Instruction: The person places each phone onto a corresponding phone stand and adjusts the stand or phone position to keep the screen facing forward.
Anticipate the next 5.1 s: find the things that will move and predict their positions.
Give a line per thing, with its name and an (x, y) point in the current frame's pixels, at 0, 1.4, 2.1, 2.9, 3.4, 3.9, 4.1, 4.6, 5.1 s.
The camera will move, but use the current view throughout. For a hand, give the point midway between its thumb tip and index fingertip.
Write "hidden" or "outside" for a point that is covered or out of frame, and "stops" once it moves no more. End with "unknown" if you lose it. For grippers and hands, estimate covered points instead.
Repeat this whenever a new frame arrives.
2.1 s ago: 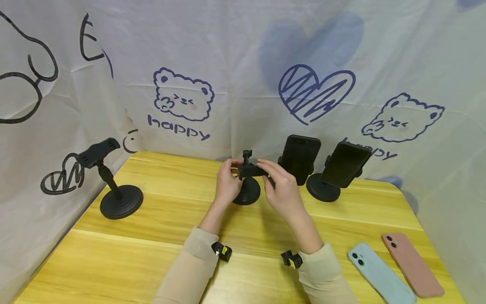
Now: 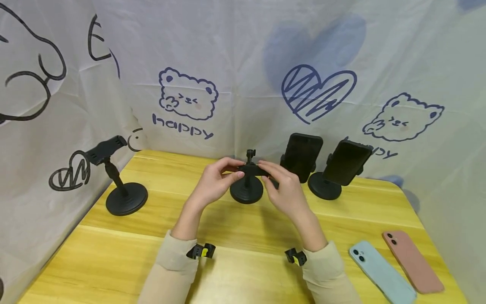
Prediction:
light blue phone: (382, 274) (382, 274) (377, 274) (362, 261) (330, 228) (303, 207) (295, 200) (278, 184) (275, 181)
black phone stand with top knob: (248, 177) (237, 185) (240, 184) (238, 185) (237, 185) (237, 184) (240, 185) (242, 186) (243, 191)
right hand: (258, 170) (338, 233) (352, 249) (338, 239) (317, 219) (293, 200) (284, 193) (270, 177) (266, 175)

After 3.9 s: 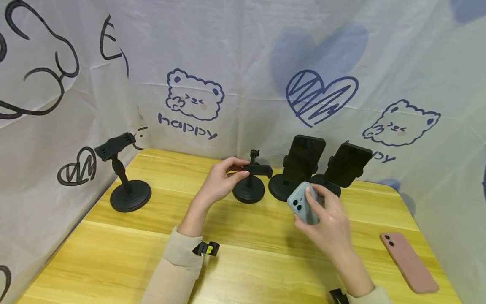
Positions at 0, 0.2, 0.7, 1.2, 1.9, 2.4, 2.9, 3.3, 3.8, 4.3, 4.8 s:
light blue phone: (307, 205) (300, 198) (285, 181) (281, 179) (271, 181) (267, 178) (268, 178) (269, 181) (268, 181) (265, 175) (267, 176)
black phone stand with top knob: (251, 177) (254, 178) (255, 179) (262, 181) stops
left hand: (247, 168) (247, 168) (247, 168) (248, 160) (259, 170) (249, 163) (253, 160) (260, 170) (260, 170) (263, 166) (265, 166)
right hand: (296, 200) (288, 192) (274, 176) (271, 174) (259, 181) (261, 181) (264, 185) stops

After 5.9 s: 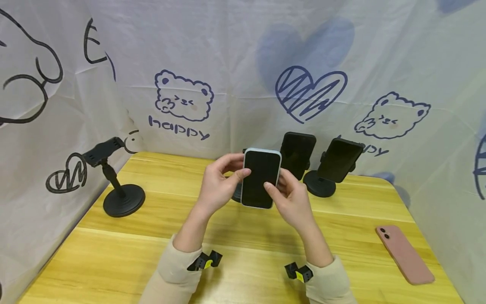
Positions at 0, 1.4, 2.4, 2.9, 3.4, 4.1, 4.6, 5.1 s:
light blue phone: (260, 178) (278, 162) (260, 142) (259, 144) (259, 146) (260, 146) (259, 146) (255, 147)
black phone stand with top knob: (238, 189) (244, 176) (244, 178) (244, 179) stops
left hand: (247, 165) (241, 167) (236, 166) (235, 165) (236, 169) (234, 169) (232, 168) (230, 167)
right hand: (262, 176) (278, 164) (262, 144) (259, 148) (259, 150) (258, 152) stops

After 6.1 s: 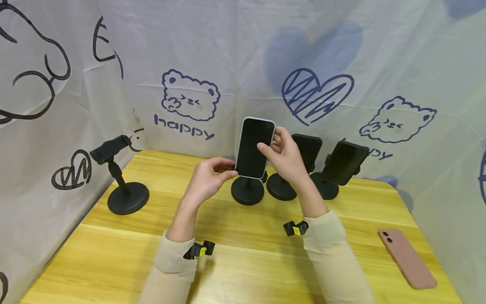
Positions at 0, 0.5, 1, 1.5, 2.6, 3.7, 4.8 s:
light blue phone: (254, 148) (255, 148) (253, 150) (254, 153) (250, 161) (250, 167) (249, 168)
black phone stand with top knob: (248, 184) (248, 185) (248, 187) (250, 189) (249, 194) (249, 199) (249, 199)
right hand: (260, 138) (262, 130) (261, 132) (262, 135) (258, 143) (255, 150) (260, 159)

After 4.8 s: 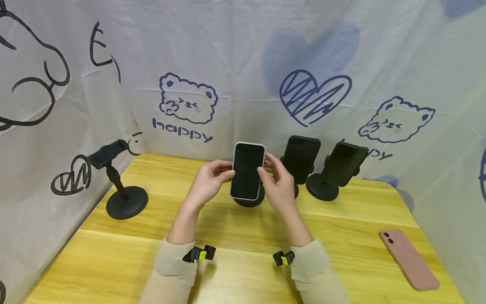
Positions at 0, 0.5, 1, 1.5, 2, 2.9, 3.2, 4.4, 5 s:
black phone stand with wide clamp: (117, 182) (117, 182) (117, 182) (117, 182) (117, 182) (117, 180) (128, 179) (183, 180) (198, 183)
left hand: (233, 167) (233, 168) (202, 145) (114, 145) (104, 161) (119, 167) (129, 166) (186, 165) (202, 169)
right hand: (259, 161) (260, 172) stops

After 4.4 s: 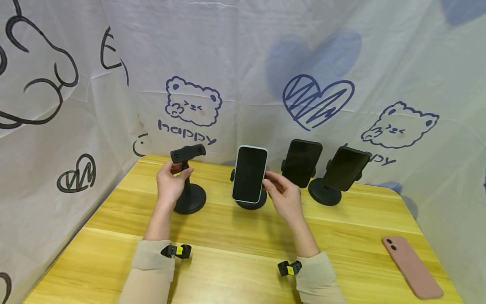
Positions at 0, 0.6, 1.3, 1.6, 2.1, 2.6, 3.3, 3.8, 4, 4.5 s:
black phone stand with wide clamp: (187, 180) (201, 184) (203, 187) (202, 188) stops
left hand: (190, 166) (205, 170) (207, 177) (205, 178) (205, 178) (205, 177) (194, 162) (197, 165) (197, 164) (195, 162)
right hand: (262, 176) (262, 176) (262, 173) (264, 164) (227, 158) (217, 157) stops

